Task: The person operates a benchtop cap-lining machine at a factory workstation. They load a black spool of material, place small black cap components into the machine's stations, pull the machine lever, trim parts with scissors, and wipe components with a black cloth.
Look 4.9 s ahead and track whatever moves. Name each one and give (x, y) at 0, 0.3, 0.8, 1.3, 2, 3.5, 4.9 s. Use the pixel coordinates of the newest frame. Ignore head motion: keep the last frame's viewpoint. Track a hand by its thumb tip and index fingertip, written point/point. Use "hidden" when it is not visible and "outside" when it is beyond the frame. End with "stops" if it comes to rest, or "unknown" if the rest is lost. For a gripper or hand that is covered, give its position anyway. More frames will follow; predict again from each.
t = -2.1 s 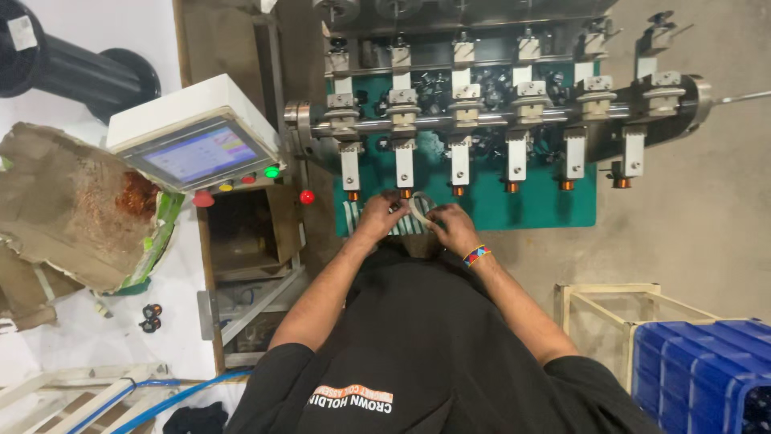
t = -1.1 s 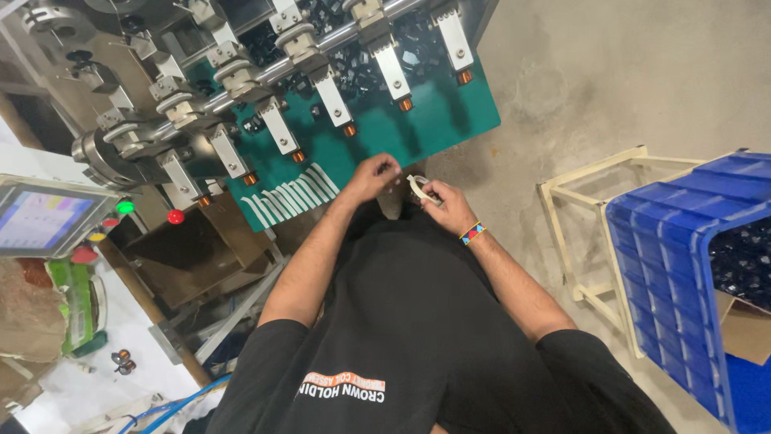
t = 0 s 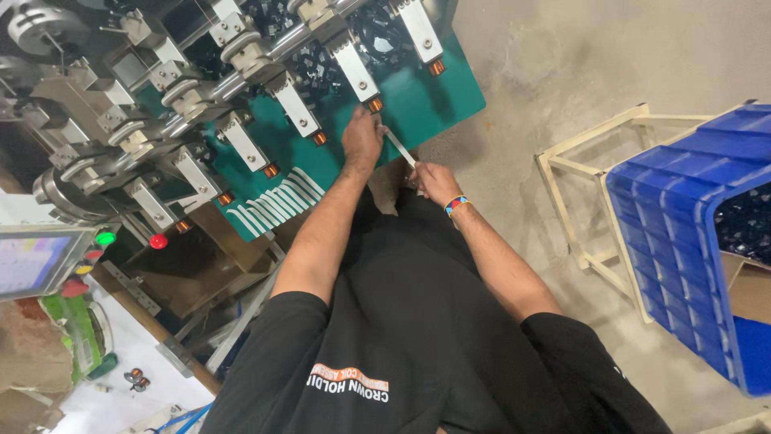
cream masking tape roll: (419, 178) (407, 174) (404, 171) (391, 183) (381, 178) (374, 187) (368, 195)
strip of masking tape: (399, 146) (390, 134) (386, 125) stops
strip of masking tape: hidden hidden (392, 151) (378, 130) stops
left hand: (396, 114)/(385, 112) (387, 112)/(371, 89) (387, 123)/(375, 121) (400, 173)/(383, 157) (379, 158)/(352, 131) (359, 156)/(333, 128) (327, 130)/(319, 121)
right hand: (406, 148)/(401, 170) (394, 169)/(405, 176) (391, 153)/(385, 170) (364, 182)/(367, 174) (352, 174)/(362, 171) (351, 182)/(358, 185) (349, 180)/(355, 195)

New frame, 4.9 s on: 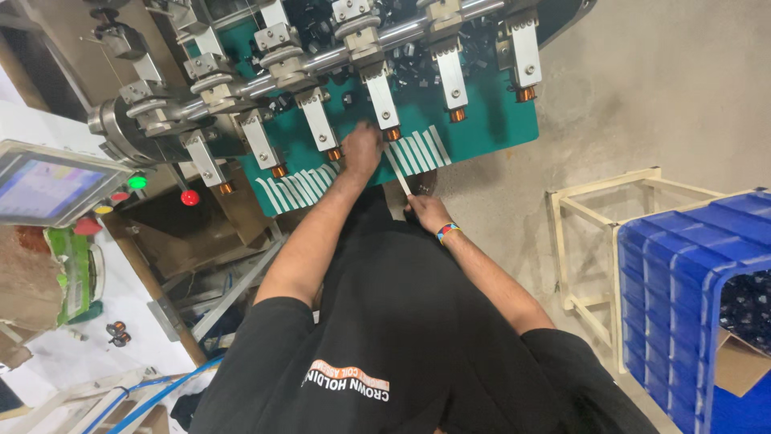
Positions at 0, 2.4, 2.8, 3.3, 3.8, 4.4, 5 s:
cream masking tape roll: (413, 205) hidden (228, 254) (362, 228) (415, 215) (409, 210) (378, 209)
left hand: (391, 134)/(386, 124) outside (220, 270)/(215, 250) (353, 258)/(346, 238) (414, 241)/(406, 223) (407, 235)/(398, 217) (382, 231)/(372, 212)
right hand: (400, 187)/(399, 202) (313, 228)/(328, 217) (261, 251)/(243, 230) (381, 216)/(374, 195) (431, 205)/(429, 183) (429, 199)/(424, 178) (396, 201)/(393, 176)

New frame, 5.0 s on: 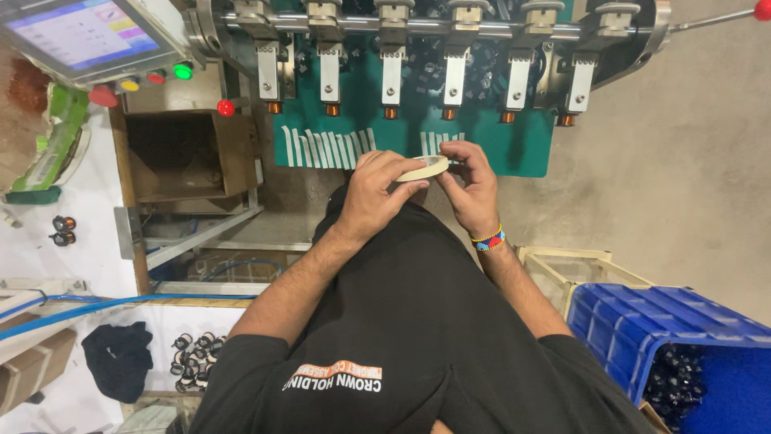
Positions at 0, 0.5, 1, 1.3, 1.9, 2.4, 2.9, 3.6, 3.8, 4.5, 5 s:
cream masking tape roll: (423, 169) (401, 214) (412, 222) (416, 226) (416, 224) (435, 182) (446, 185) (428, 192) (426, 194) (418, 188) (452, 183)
strip of masking tape: hidden hidden hidden hidden hidden hidden hidden (418, 179) (417, 166) (410, 143) (408, 170)
left hand: (424, 186)/(422, 166) (415, 210)/(411, 205) (415, 221)/(418, 213) (418, 224)/(420, 218) (413, 221)/(419, 214) (421, 198)/(425, 162) (423, 190)/(422, 183) (426, 175)/(416, 164) (424, 138)/(423, 125) (417, 157)/(408, 130) (409, 180)/(408, 173)
right hand: (436, 172)/(445, 146) (415, 215)/(400, 196) (414, 224)/(425, 196) (420, 228)/(430, 203) (420, 229)/(434, 201) (428, 214)/(431, 200) (430, 213)/(436, 202) (428, 194)/(424, 204) (426, 174)/(415, 191) (404, 180)/(409, 182) (427, 172)/(447, 165)

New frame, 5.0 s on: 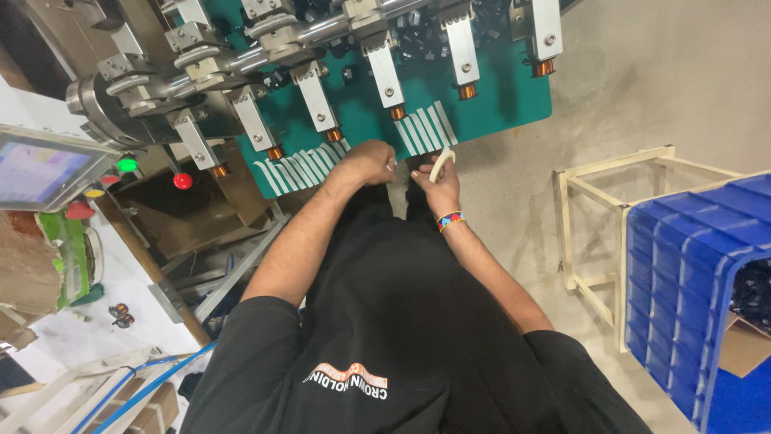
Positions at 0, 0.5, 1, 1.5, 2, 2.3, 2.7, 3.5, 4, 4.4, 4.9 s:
cream masking tape roll: (442, 165) (444, 171) (440, 168) (414, 186) (405, 179) (402, 180) (398, 197) (393, 189) (380, 182) (388, 180) (377, 188)
strip of masking tape: (393, 163) (402, 152) (401, 150) (397, 142) stops
strip of masking tape: hidden hidden hidden hidden hidden hidden (383, 170) (376, 143) stops
strip of masking tape: hidden hidden hidden hidden hidden hidden hidden (374, 165) (367, 146) stops
left hand: (394, 180)/(390, 172) (399, 130)/(396, 122) (399, 121)/(390, 106) (414, 190)/(403, 165) (387, 122)/(384, 106) (385, 131)/(369, 91) (383, 151)/(373, 138) (364, 127)/(362, 131) (370, 170)/(354, 145) (357, 121)/(352, 114) (364, 170)/(353, 154)
right hand: (409, 165)/(431, 145) (413, 160)/(432, 148) (402, 149)/(424, 154) (400, 200)/(401, 185) (390, 154)/(384, 173) (371, 165)/(382, 166) (374, 172)/(370, 185) (365, 167)/(357, 180) (341, 182)/(350, 174) (362, 157)/(356, 177) (344, 189)/(348, 193)

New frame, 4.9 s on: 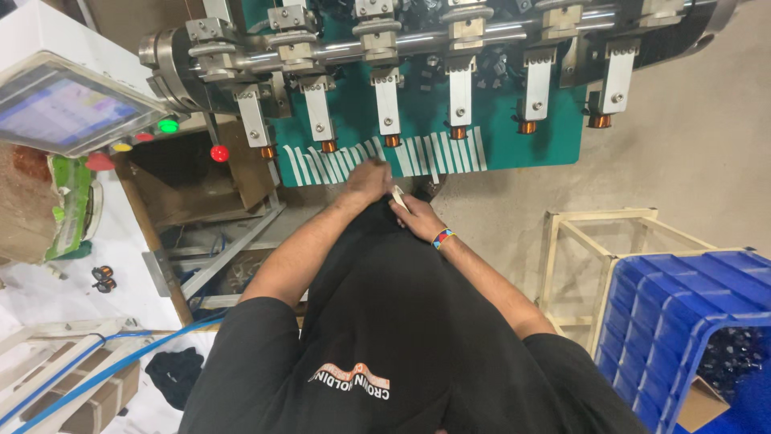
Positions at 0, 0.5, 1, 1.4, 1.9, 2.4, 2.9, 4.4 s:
cream masking tape roll: (400, 199) (410, 206) (444, 194) (358, 132) (328, 103) stops
left hand: (400, 180)/(393, 163) (395, 135)/(391, 110) (360, 209)/(354, 205) (330, 236)/(326, 238) (307, 202)/(306, 207) (383, 195)/(381, 195) outside outside
right hand: (382, 195)/(381, 199) (381, 179)/(387, 202) (423, 209)/(426, 192) (337, 162)/(327, 142) (410, 91)/(415, 64) (534, 66)/(550, 39) outside outside

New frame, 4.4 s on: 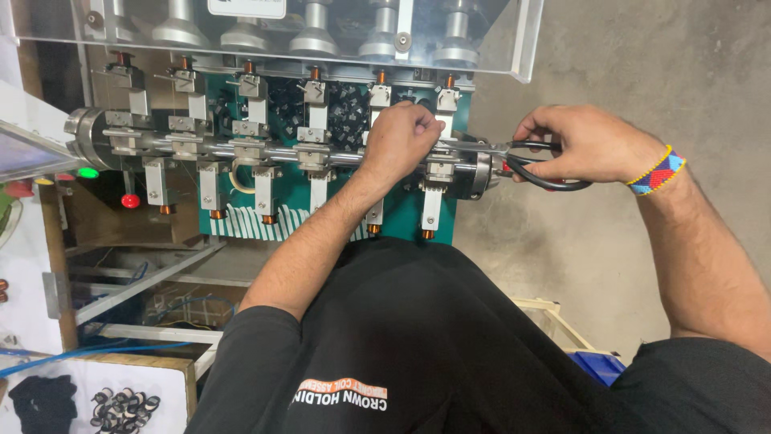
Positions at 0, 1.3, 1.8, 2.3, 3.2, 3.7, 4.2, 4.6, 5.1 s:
black-handled scissors: (530, 159) (541, 211) (435, 161) (455, 175) (470, 227) (394, 167) (366, 158) (396, 188) (285, 142)
left hand: (441, 125)/(430, 129) (467, 123)/(458, 122) (377, 109)/(365, 112) (377, 115)/(368, 118) (367, 121)/(363, 114) (305, 92)/(300, 92) (305, 109)/(298, 115) (321, 108)/(315, 111) (240, 103)/(233, 107)
right hand: (524, 174)/(522, 140) (549, 222)/(531, 187) (441, 171)/(444, 133) (460, 186)/(460, 154) (476, 237)/(468, 206) (396, 193)/(406, 152) (368, 169)/(376, 140) (396, 196)/(396, 161) (280, 163)/(301, 123)

